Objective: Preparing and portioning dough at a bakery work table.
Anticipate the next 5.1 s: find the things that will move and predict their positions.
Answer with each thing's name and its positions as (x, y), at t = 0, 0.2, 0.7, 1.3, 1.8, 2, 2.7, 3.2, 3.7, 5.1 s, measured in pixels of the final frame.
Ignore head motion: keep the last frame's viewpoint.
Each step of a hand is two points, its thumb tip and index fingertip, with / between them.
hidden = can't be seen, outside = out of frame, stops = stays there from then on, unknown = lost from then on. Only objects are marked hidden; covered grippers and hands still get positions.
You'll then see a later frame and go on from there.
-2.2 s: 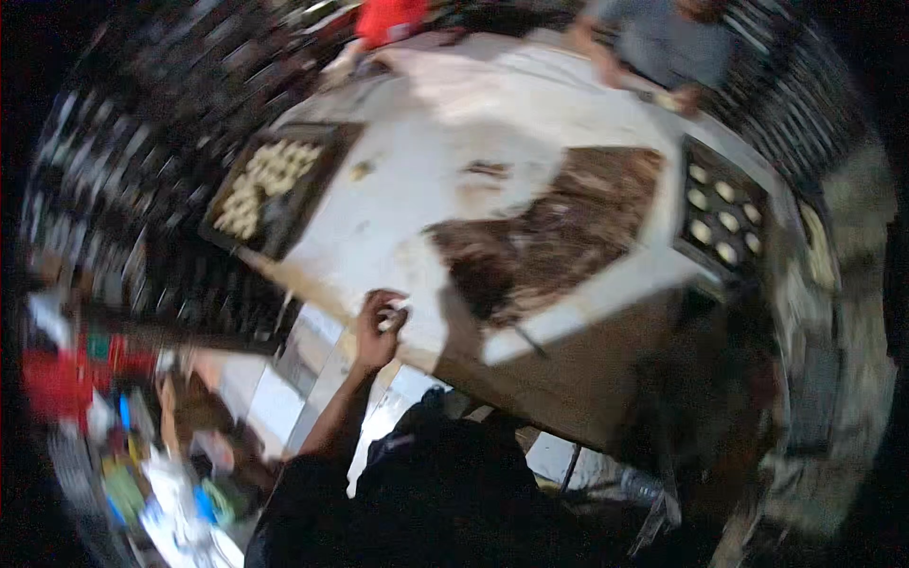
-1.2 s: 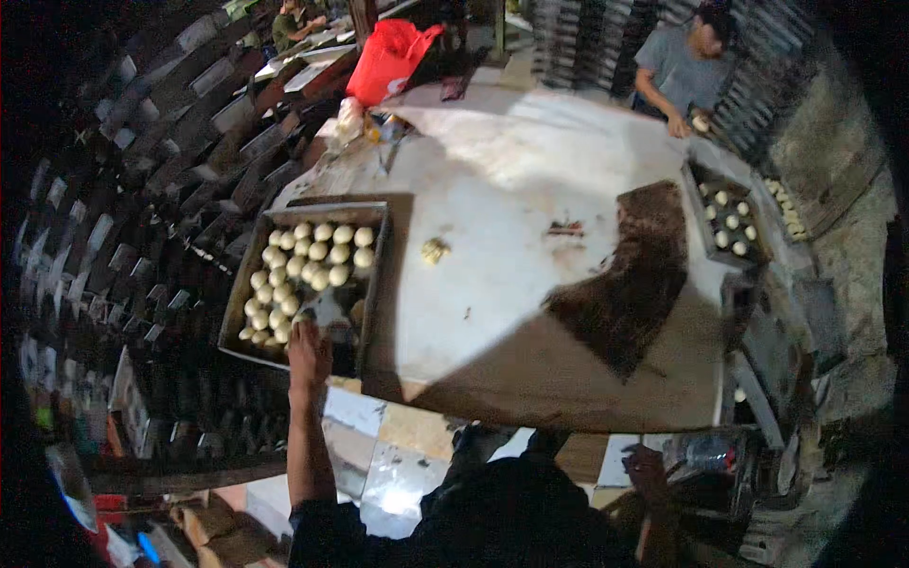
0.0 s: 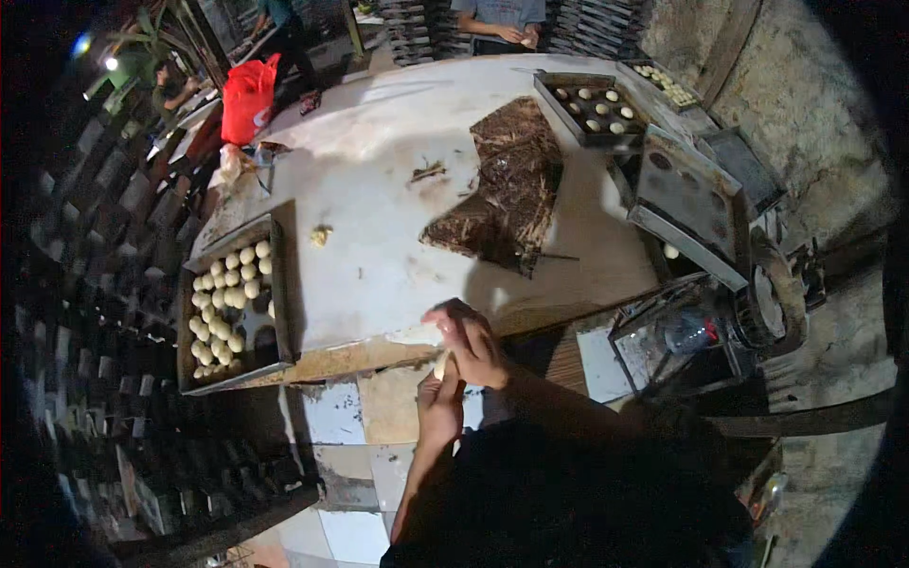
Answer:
pale dough ball: (442, 366) (464, 365) (410, 319) (416, 316) (420, 310) (439, 267) (482, 238) (474, 255) (388, 421) (666, 253)
metal spoon: (551, 257) (522, 266) (539, 292) (517, 208) (504, 218) (514, 227) (497, 258) (494, 260) (550, 263) (550, 263)
left hand: (431, 359)/(450, 356) (433, 365)/(455, 356) (402, 319)/(395, 309) (408, 319)/(404, 307) (415, 317)/(408, 301) (428, 267)/(431, 257) (456, 228)/(468, 225) (468, 250)/(469, 236) (394, 440)/(389, 395) (654, 273)/(645, 253)
right hand: (451, 321)/(437, 318) (528, 268)/(523, 261) (553, 288)/(550, 267) (531, 214)/(524, 203) (521, 206)/(517, 212) (527, 213)/(519, 219) (526, 247)/(517, 242) (511, 262)/(506, 248) (413, 409)/(400, 384) (702, 249)/(697, 223)

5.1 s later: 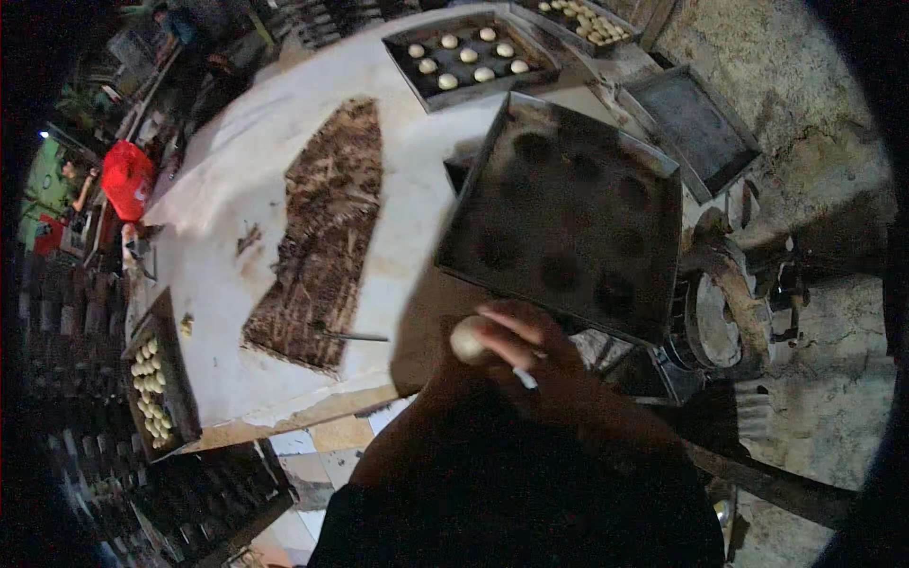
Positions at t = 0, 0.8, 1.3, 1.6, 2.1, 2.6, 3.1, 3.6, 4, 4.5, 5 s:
pale dough ball: (472, 339) hidden hidden (499, 239) stops
pale dough ball: hidden hidden (159, 422) (234, 405) (278, 475) (271, 472) (222, 424) (225, 417) (226, 399) (245, 349) (236, 367)
metal spoon: (349, 335) (349, 335) (349, 335) (349, 335) (349, 335) (349, 335) (360, 333) (327, 264) (309, 281) (266, 335) (307, 335)
left hand: (475, 349)/(459, 323) (223, 409)/(219, 410) (168, 410)/(169, 414) (243, 413)/(202, 379) (286, 477)/(262, 433) (260, 465)/(275, 459) (218, 428)/(234, 408) (220, 425)/(234, 406) (221, 406)/(232, 385) (233, 353)/(248, 342) (224, 375)/(239, 355)
right hand: (490, 372)/(477, 333) (506, 288)/(491, 289) (419, 299)/(423, 286) (259, 407)/(260, 389) (293, 450)/(282, 434) (264, 432)/(266, 426) (370, 332)/(359, 312) (334, 272)/(334, 259) (318, 277)/(321, 285) (292, 338)/(280, 329) (300, 353)/(291, 336)

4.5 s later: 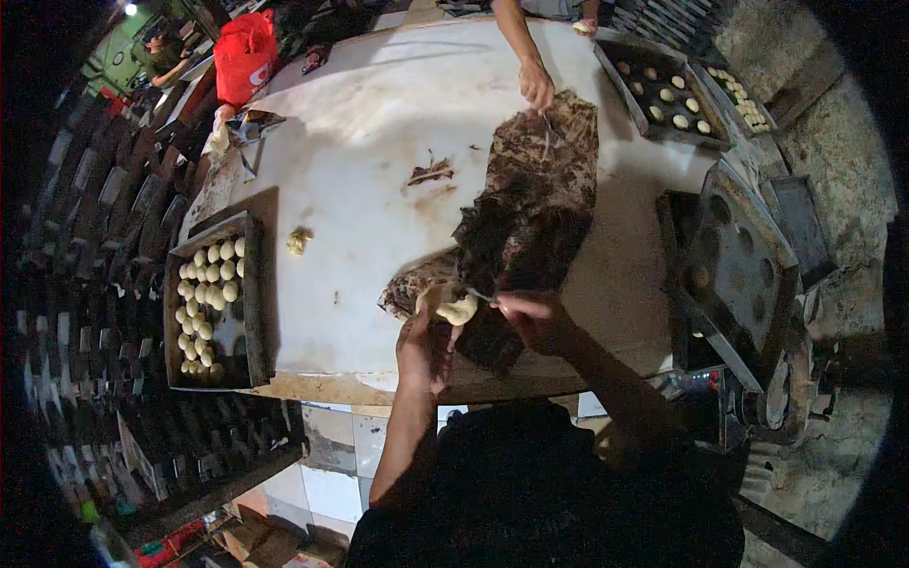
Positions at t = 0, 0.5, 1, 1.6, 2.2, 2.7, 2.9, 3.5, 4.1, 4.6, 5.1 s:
pale dough ball: (450, 305) (442, 327) (324, 523) outside (747, 424) (747, 309) (740, 267) stops
pale dough ball: hidden hidden hidden hidden hidden hidden hidden (219, 333) (370, 320) (567, 461) (419, 477)
metal spoon: (477, 295) (516, 309) (546, 319) stops
left hand: (420, 304)/(437, 295) (410, 332)/(429, 309) (337, 521)/(329, 466) (365, 559)/(387, 528) (741, 425)/(748, 382) (723, 361)/(716, 337) (677, 330)/(672, 304) (231, 317)/(231, 325) (368, 343)/(352, 328) (555, 466)/(549, 440) (423, 477)/(439, 465)
right hand: (514, 308)/(500, 293) (512, 327)/(508, 305) (359, 510)/(348, 497) (402, 555)/(392, 549) (727, 432)/(734, 418) (739, 312)/(738, 298) (736, 274)/(736, 265) (701, 290)/(695, 277) (495, 367)/(489, 358) (564, 476)/(567, 443) (424, 467)/(414, 444)

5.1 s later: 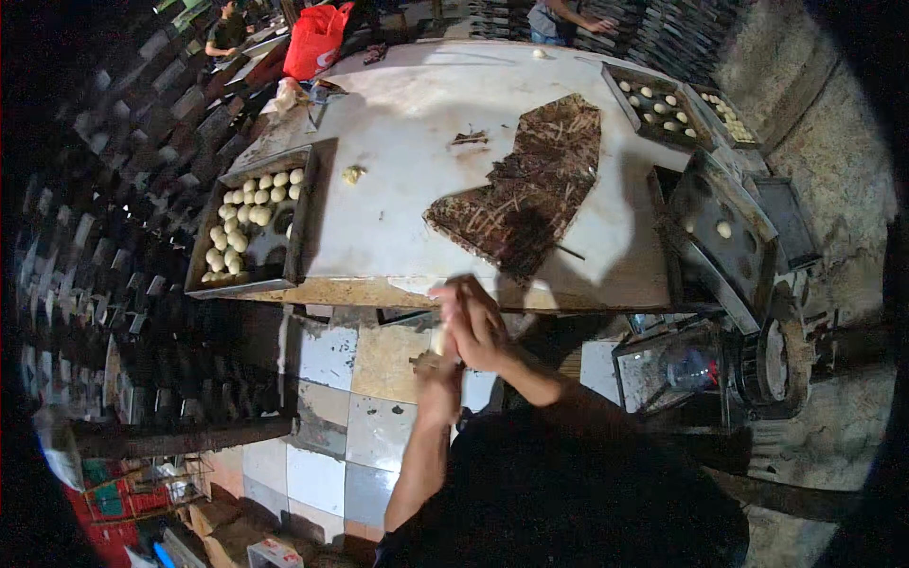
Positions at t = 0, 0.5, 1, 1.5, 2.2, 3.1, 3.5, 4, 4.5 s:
pale dough ball: (442, 341) (433, 287) (424, 259) (433, 246) (490, 230) (376, 379) (450, 388) (669, 301) (655, 301)
metal spoon: (562, 248) (546, 246) (523, 188) (520, 202) (533, 247) (552, 253) stops
left hand: (446, 340)/(459, 342) (414, 278)/(434, 270) (407, 266)/(422, 262) (424, 236)/(423, 233) (476, 218)/(484, 218) (365, 401)/(364, 356) (467, 396)/(448, 364) (710, 313)/(693, 288) (688, 311)/(689, 292)
right hand: (453, 311)/(443, 301) (556, 253)/(558, 233) (531, 205)/(526, 194) (534, 200)/(524, 208) (550, 261)/(539, 250) (381, 381)/(373, 361) (460, 420)/(450, 384) (699, 325)/(704, 303) (745, 298)/(746, 282)

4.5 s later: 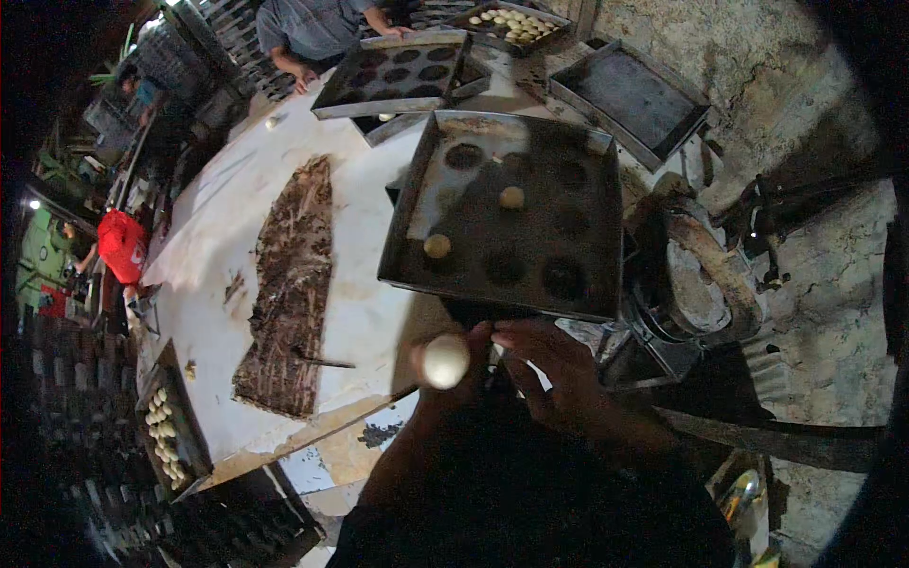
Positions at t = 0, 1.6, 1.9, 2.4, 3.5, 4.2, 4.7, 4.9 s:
pale dough ball: (445, 361) (502, 253) stops
pale dough ball: hidden (173, 408) (212, 434) (245, 484) (244, 476) (240, 452) (245, 383) (261, 389)
metal spoon: (322, 362) (322, 362) (322, 362) (322, 362) (325, 349) (282, 315) (260, 367) (304, 362)
left hand: (489, 356)/(475, 337) (174, 408)/(167, 411) (217, 434)/(203, 429) (256, 484)/(236, 462) (237, 490)/(243, 473) (227, 458)/(233, 443) (228, 389)/(238, 375) (243, 396)/(253, 383)
right hand: (510, 364)/(501, 341) (236, 470)/(214, 423) (224, 426)/(184, 401) (272, 505)/(231, 480) (343, 355)/(342, 340) (296, 316)/(300, 318) (275, 364)/(267, 363) (327, 360)/(310, 354)

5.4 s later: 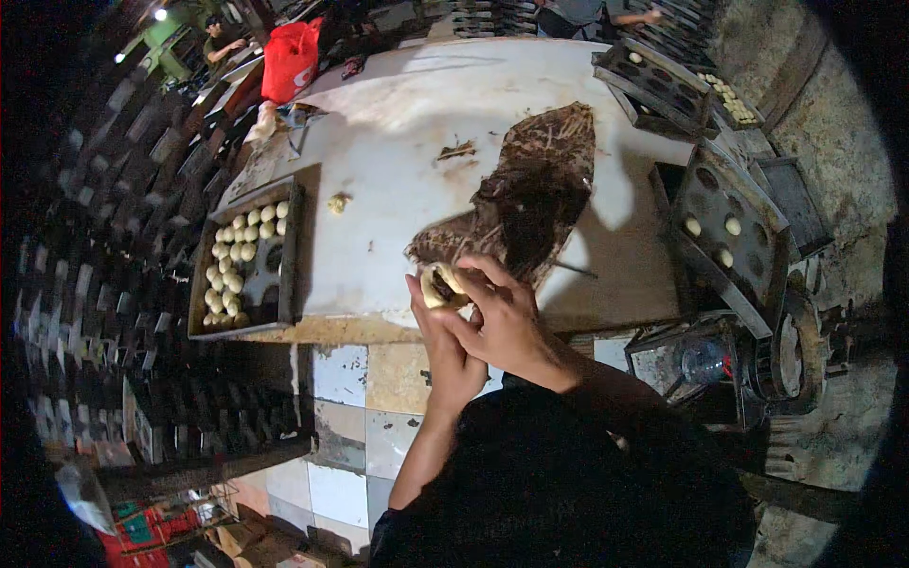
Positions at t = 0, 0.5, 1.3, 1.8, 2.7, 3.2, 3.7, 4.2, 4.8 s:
pale dough ball: (442, 285) (418, 448) (786, 295) hidden hidden hidden (751, 219) hidden hidden
left hand: (470, 317)/(426, 278) (435, 438)/(426, 415) (787, 313)/(759, 265) (719, 336)/(718, 321) (299, 287)/(299, 280) (279, 241)/(268, 246) (434, 448)/(426, 442) (520, 542)/(524, 537) outside
right hand: (442, 313)/(449, 276) (438, 449)/(431, 416) (756, 329)/(774, 308) (755, 315)/(758, 294) (753, 254)/(755, 238) (711, 249)/(715, 246) (505, 324)/(492, 307) (445, 469)/(437, 462) (388, 527)/(391, 520)

